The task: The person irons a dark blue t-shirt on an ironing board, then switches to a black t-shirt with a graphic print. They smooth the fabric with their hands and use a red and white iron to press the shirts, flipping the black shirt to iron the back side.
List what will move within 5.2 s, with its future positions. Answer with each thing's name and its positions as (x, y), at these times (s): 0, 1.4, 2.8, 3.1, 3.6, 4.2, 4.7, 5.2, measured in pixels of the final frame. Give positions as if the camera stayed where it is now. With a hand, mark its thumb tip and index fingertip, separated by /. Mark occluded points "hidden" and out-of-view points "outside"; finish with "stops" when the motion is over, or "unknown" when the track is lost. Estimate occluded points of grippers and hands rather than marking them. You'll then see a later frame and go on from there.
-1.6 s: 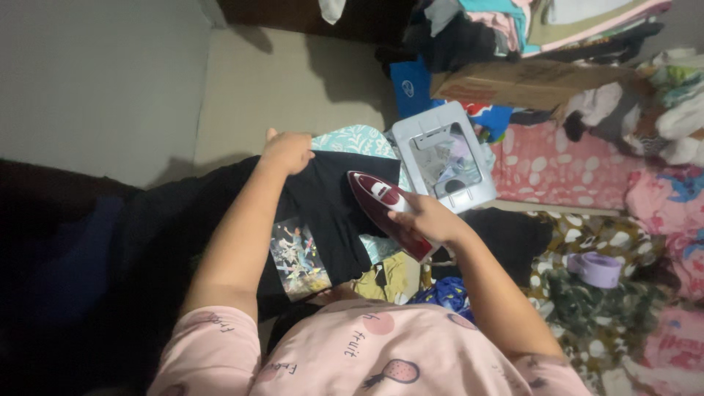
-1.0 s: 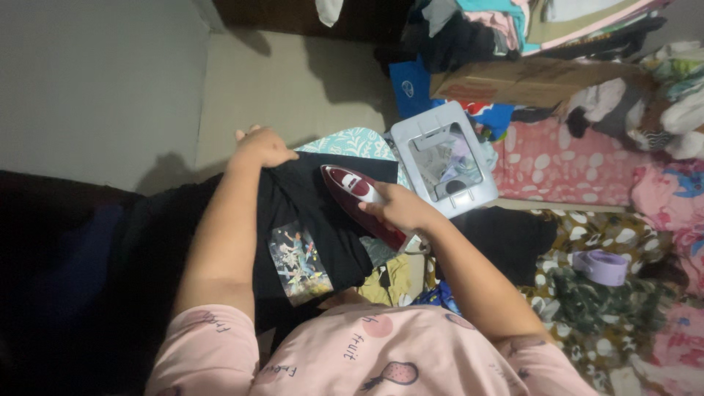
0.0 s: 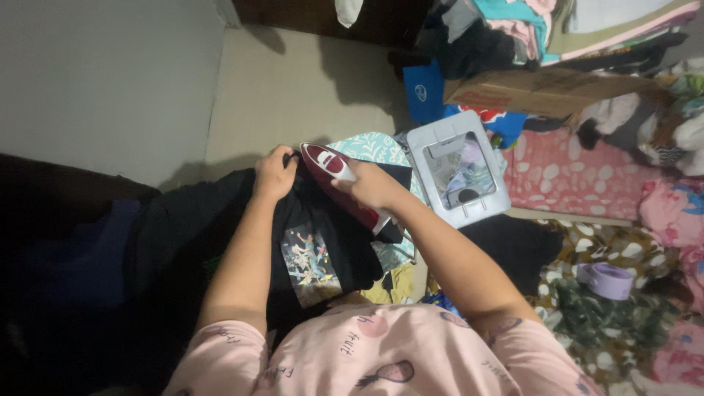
red and white iron: (344, 187) (372, 179) (399, 229) (380, 222) (381, 226) (393, 234) (445, 203) (472, 154)
left hand: (297, 157)/(290, 151) (315, 188)/(304, 160) (359, 242)/(339, 182) (360, 245)/(334, 179) (360, 246)/(335, 178) (359, 245)/(335, 180) (361, 246)/(350, 189) (396, 239)/(395, 201)
right hand: (334, 183)/(343, 181) (369, 183)/(369, 176) (400, 228)/(396, 226) (378, 219)/(377, 218) (380, 230)/(377, 221) (390, 238)/(391, 219) (444, 201)/(447, 188) (475, 159)/(477, 153)

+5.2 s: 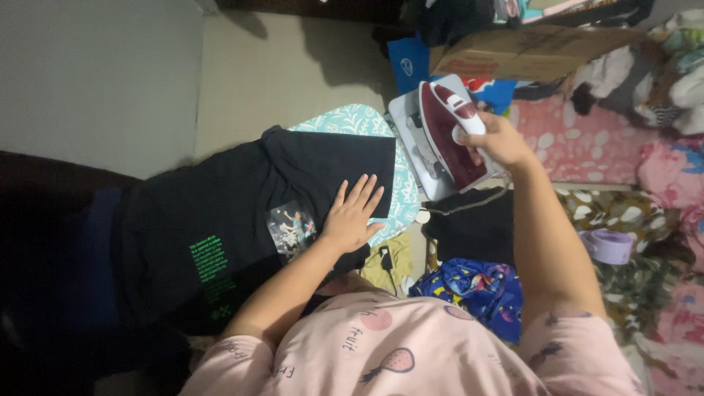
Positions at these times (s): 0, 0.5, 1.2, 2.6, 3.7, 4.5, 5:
black graphic t-shirt: (251, 218) (251, 218) (246, 225) (275, 212) (328, 190) (320, 193) (321, 191)
left hand: (384, 226)/(380, 187) (380, 224)/(378, 187) (371, 203)/(368, 197) (163, 229)/(155, 230) (241, 240)/(221, 238) (244, 242)/(234, 235) (254, 241)/(239, 242)
right hand: (458, 139)/(461, 133) (453, 142)/(458, 139) (421, 191)/(408, 158) (375, 164)/(364, 138) (257, 198)/(248, 192) (232, 216)/(229, 206) (217, 186)/(220, 184)

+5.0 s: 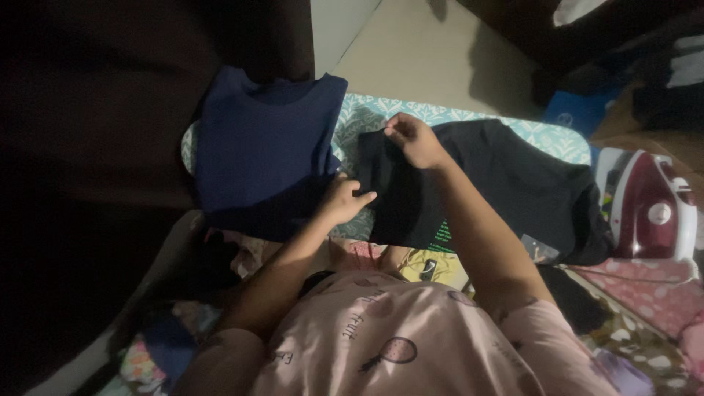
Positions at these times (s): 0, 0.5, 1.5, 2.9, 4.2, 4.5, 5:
black graphic t-shirt: (480, 194) (482, 194) (478, 199) (470, 207) (486, 205) (497, 204) (497, 207)
left hand: (374, 196)/(356, 189) (358, 190)/(347, 194) (350, 174)/(334, 188) (347, 183)/(349, 169) (350, 184)/(355, 142) stops
right hand: (386, 133)/(388, 132) (401, 126)/(404, 125) (450, 137)/(454, 132) (374, 118)/(378, 116) (476, 158)/(481, 154) (467, 165)/(474, 157) (474, 155)/(476, 159)

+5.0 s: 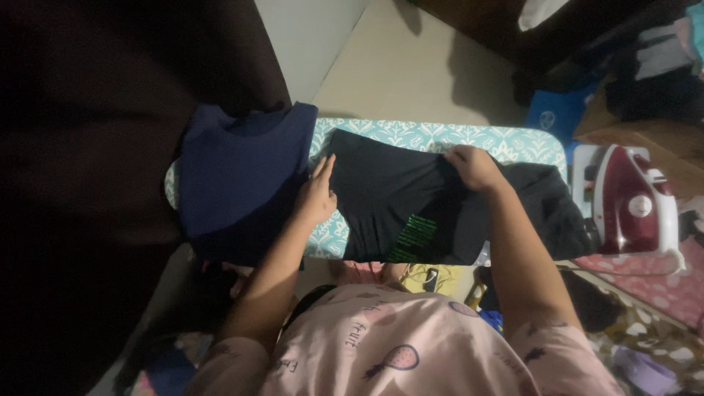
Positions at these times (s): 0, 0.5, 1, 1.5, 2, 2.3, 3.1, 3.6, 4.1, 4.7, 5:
red and white iron: (634, 201) (634, 201) (634, 201) (634, 201) (634, 201) (634, 201) (613, 199) (513, 141) (376, 160) (373, 170) (392, 164)
black graphic t-shirt: (453, 205) (450, 203) (434, 208) stops
left hand: (329, 193)/(331, 154) (328, 196)/(323, 158) (340, 193)/(338, 156) (363, 188)/(352, 151) (369, 199)/(384, 177) (381, 190)/(393, 165) (390, 185)/(380, 148) (349, 187)/(331, 155) (340, 208)/(311, 177) (332, 195)/(308, 169) (326, 191)/(317, 186)
right hand: (448, 156)/(451, 160) (434, 157)/(446, 149) (372, 207)/(370, 191) (377, 202)/(392, 167) (386, 195)/(411, 161) (393, 198)/(418, 163) (622, 205)/(626, 206) (519, 142)/(530, 117) (396, 169)/(391, 136) (392, 177)/(383, 155) (410, 162)/(392, 145)

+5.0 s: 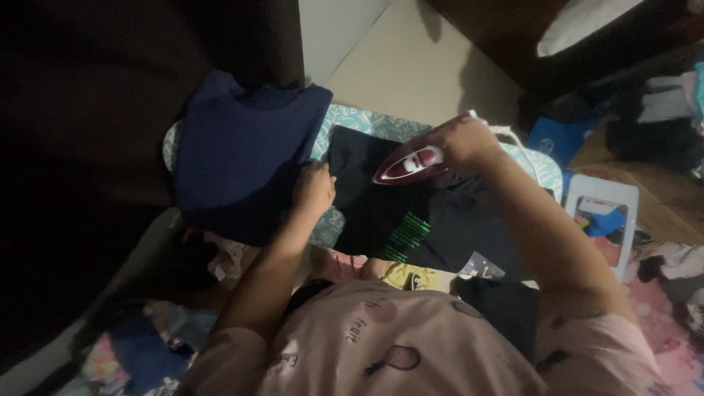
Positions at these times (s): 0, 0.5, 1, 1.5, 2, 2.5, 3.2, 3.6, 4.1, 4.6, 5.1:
red and white iron: (425, 155) (385, 174) (377, 170) (423, 127) (391, 154) (426, 126) (384, 166) (381, 147) (384, 140) (382, 141) (476, 152)
black graphic t-shirt: (440, 216) (440, 216) (440, 216) (440, 216) (457, 197) (465, 196) (472, 190) (489, 204) stops
left hand: (334, 176)/(326, 169) (326, 174)/(323, 162) (330, 159)/(324, 156) (338, 140)/(328, 123) (352, 127)/(343, 119) (349, 118)/(343, 119) (348, 119)/(344, 116) (342, 112)/(341, 112) (342, 107)/(345, 107) (345, 107)/(344, 108) (352, 122)/(342, 125)
right hand: (428, 162)/(414, 141) (394, 175)/(377, 163) (380, 174)/(368, 166) (423, 139)/(408, 121) (384, 164)/(377, 154) (417, 144)/(424, 126) (373, 181)/(366, 172) (361, 151)/(361, 148) (364, 144)/(362, 145) (358, 146)/(358, 149) (454, 174)/(447, 169)

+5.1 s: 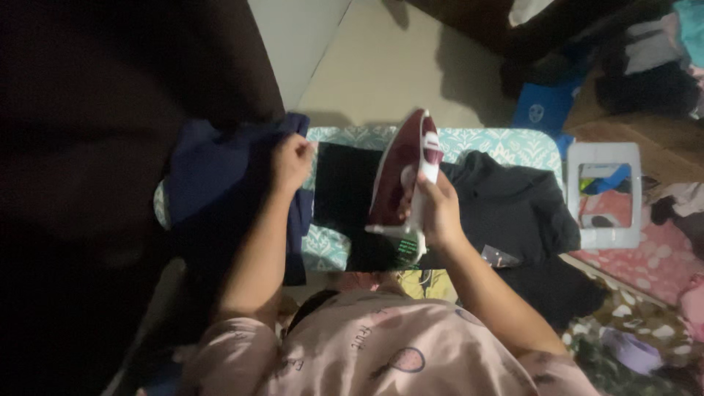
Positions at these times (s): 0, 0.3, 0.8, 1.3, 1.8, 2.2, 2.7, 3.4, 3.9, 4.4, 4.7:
red and white iron: (409, 176) (374, 208) (358, 180) (350, 189) (347, 198) (339, 204) (357, 152) (613, 216) (595, 200) (565, 198) (561, 201)
black graphic t-shirt: (449, 208) (449, 208) (449, 208) (449, 208) (449, 208) (449, 208) (449, 208) (449, 208) (449, 208) (449, 208) (413, 233)
left hand: (315, 141)/(306, 145) (331, 160)/(314, 154) (323, 157)/(315, 144) (319, 152)/(312, 140) (316, 142)/(309, 136) (301, 132)/(304, 137) (292, 135)/(298, 132) (378, 193)/(369, 157) (348, 190)/(340, 162) (369, 182)/(369, 162) (366, 176)/(365, 168)
right hand: (419, 177)/(412, 172) (384, 205)/(380, 206) (354, 175)/(355, 176) (346, 181)/(344, 186) (340, 191)/(340, 197) (332, 203)/(331, 203) (372, 133)/(361, 139) (613, 231)/(621, 219) (600, 205)/(601, 202) (564, 204)/(566, 198) (565, 209)/(567, 207)

